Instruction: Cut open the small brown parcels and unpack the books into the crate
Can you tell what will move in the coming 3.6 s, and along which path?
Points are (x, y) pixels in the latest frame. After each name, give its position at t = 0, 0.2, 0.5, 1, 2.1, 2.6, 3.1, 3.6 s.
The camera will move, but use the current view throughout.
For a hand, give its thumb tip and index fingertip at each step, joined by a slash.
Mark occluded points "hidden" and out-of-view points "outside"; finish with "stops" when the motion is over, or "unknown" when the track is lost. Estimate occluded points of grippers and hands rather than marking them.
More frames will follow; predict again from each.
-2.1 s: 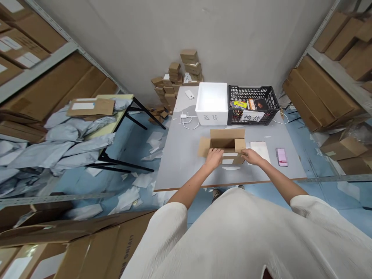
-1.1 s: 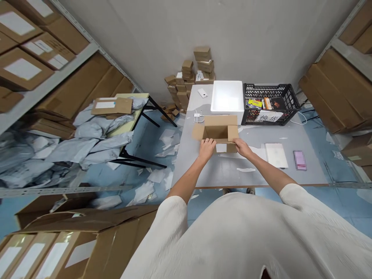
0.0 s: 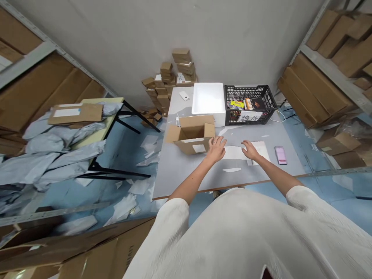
cream book with red and blue cover art: (260, 151) (259, 151) (259, 151) (258, 151) (239, 157) (239, 158) (240, 154) (251, 155)
translucent white wrapping sleeve: (257, 153) (258, 152) (256, 152) (255, 152) (236, 158) (236, 159) (235, 159) (246, 158)
left hand: (222, 149)/(227, 140) (234, 152)/(239, 146) (243, 159)/(245, 154) (247, 163)/(247, 159) (227, 169)/(228, 165) (228, 177)/(230, 173) (230, 175)/(231, 173) (235, 169)/(235, 164)
right hand: (243, 149)/(240, 143) (255, 154)/(253, 149) (263, 158)/(262, 153) (263, 158)/(262, 154) (239, 162)/(238, 159) (229, 163)/(233, 157) (241, 159)/(241, 157) (257, 157)/(255, 156)

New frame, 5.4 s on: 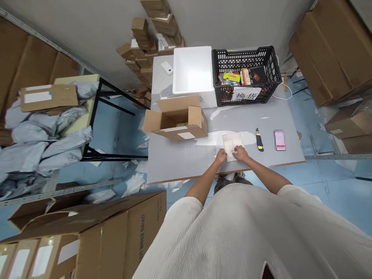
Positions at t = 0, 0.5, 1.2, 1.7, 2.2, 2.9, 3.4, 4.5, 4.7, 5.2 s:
cream book with red and blue cover art: (233, 145) (233, 145) (234, 145) (239, 141) (232, 146) (240, 144) (242, 145) (230, 141) (233, 140) (237, 138)
translucent white wrapping sleeve: (230, 146) (231, 145) (233, 145) (236, 145) (231, 147) (233, 147) (246, 148) (237, 156) stops
left hand: (229, 152)/(226, 149) (231, 148)/(231, 149) (228, 146)/(229, 149) (230, 144)/(230, 146) (229, 149)/(224, 148) (235, 149)/(235, 147) (233, 149)/(230, 148) (225, 144)/(223, 142) (228, 143)/(225, 142) (234, 141)/(230, 140)
right hand: (234, 153)/(234, 151) (230, 156)/(234, 150) (231, 155)/(236, 149) (242, 144)/(241, 145) (239, 149)/(239, 148) (239, 147)/(241, 145) (249, 146)/(248, 147) (237, 141)/(236, 144) (242, 141)/(243, 139) (242, 140)/(244, 141)

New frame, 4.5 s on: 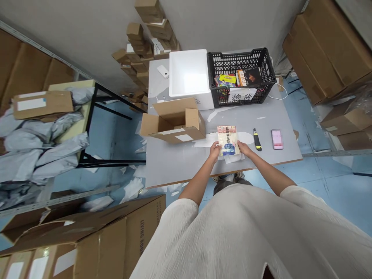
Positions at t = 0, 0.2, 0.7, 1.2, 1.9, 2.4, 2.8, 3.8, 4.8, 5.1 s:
cream book with red and blue cover art: (228, 141) (231, 140) (235, 138) stops
translucent white wrapping sleeve: (232, 157) (232, 157) (232, 157) (235, 150) (233, 150) (229, 150) (218, 139) (167, 116) (172, 123) (172, 123)
left hand: (223, 144)/(221, 142) (226, 144)/(224, 142) (232, 141)/(228, 140) (230, 145)/(222, 141) (226, 146)/(228, 145) (226, 144)/(229, 142) (218, 134)/(221, 131) (170, 128)/(166, 118) (207, 131)/(213, 127) (222, 140)/(226, 137)
right hand: (235, 141)/(234, 144) (240, 141)/(241, 139) (240, 140)/(242, 141) unknown

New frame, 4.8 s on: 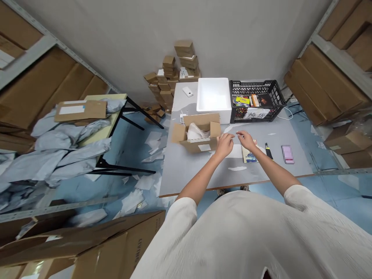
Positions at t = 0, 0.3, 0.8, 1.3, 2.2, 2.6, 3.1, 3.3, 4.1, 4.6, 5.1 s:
cream book with red and blue cover art: (250, 152) (249, 151) (247, 151) (247, 151) (240, 154) (240, 154) (244, 151) (249, 148) (240, 156) (241, 157) (247, 144)
left hand: (230, 141)/(235, 138) (239, 151)/(243, 148) (245, 161)/(247, 156) unknown
right hand: (238, 135)/(235, 134) (255, 149)/(252, 146) (254, 156)/(254, 152) (254, 154)/(254, 153) (248, 160)/(247, 158) (248, 160)/(247, 157) (251, 156)/(250, 155) (251, 156)/(251, 155) (247, 165)/(247, 161) (250, 166)/(248, 165) (256, 154)/(256, 152)

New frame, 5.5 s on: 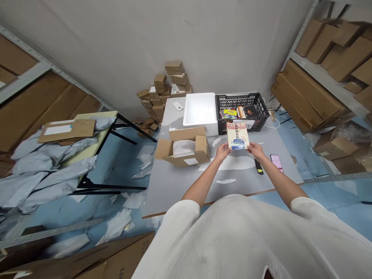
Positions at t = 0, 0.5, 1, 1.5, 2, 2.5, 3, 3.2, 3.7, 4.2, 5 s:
small brown cardboard box: (185, 148) (185, 148) (185, 148) (185, 148) (185, 148) (185, 148) (186, 151) (188, 151) (191, 151) (196, 153) (239, 140)
cream book with red and blue cover art: (238, 136) (236, 127) (234, 117) (232, 113) stops
translucent white wrapping sleeve: (184, 147) (184, 147) (184, 147) (184, 147) (184, 147) (184, 147) (185, 148) (186, 147) (189, 148) (195, 149) (240, 137)
left hand: (233, 148)/(230, 144) (232, 135)/(230, 132) (230, 124)/(226, 121) (230, 132)/(227, 128) (223, 141)/(222, 137) (197, 150)/(197, 142) (170, 159)/(155, 153) (173, 157)/(168, 152) (174, 154)/(174, 153) (181, 159)/(179, 159) (221, 148)/(222, 145)
right hand: (245, 146)/(246, 144) (244, 132)/(245, 131) (239, 123)/(241, 121) (238, 130)/(239, 129) (232, 139)/(231, 138) (213, 152)/(213, 148) (201, 153)/(204, 150) (200, 151)/(204, 152) (206, 152)/(205, 152) (209, 157)/(214, 149) (256, 152)/(258, 144)

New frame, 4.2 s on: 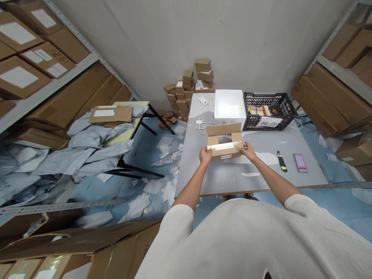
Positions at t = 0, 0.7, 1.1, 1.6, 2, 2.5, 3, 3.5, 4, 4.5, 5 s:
small brown cardboard box: (224, 143) (268, 135) (307, 140) (342, 150) hidden hidden hidden hidden hidden hidden hidden
translucent white wrapping sleeve: (225, 139) (268, 132) (308, 137) (342, 150) hidden hidden hidden hidden hidden hidden hidden
left hand: (212, 148)/(209, 147) (251, 141)/(250, 137) (285, 142)/(285, 137) unknown
right hand: (239, 148)/(241, 142) (284, 147)/(285, 140) (322, 158)/(324, 151) (349, 175)/(357, 172) (336, 172)/(334, 168) (314, 165)/(312, 162) (288, 158)/(286, 155) (265, 163)/(262, 160) (236, 169)/(233, 166) (211, 193)/(207, 192) (166, 239)/(162, 237)

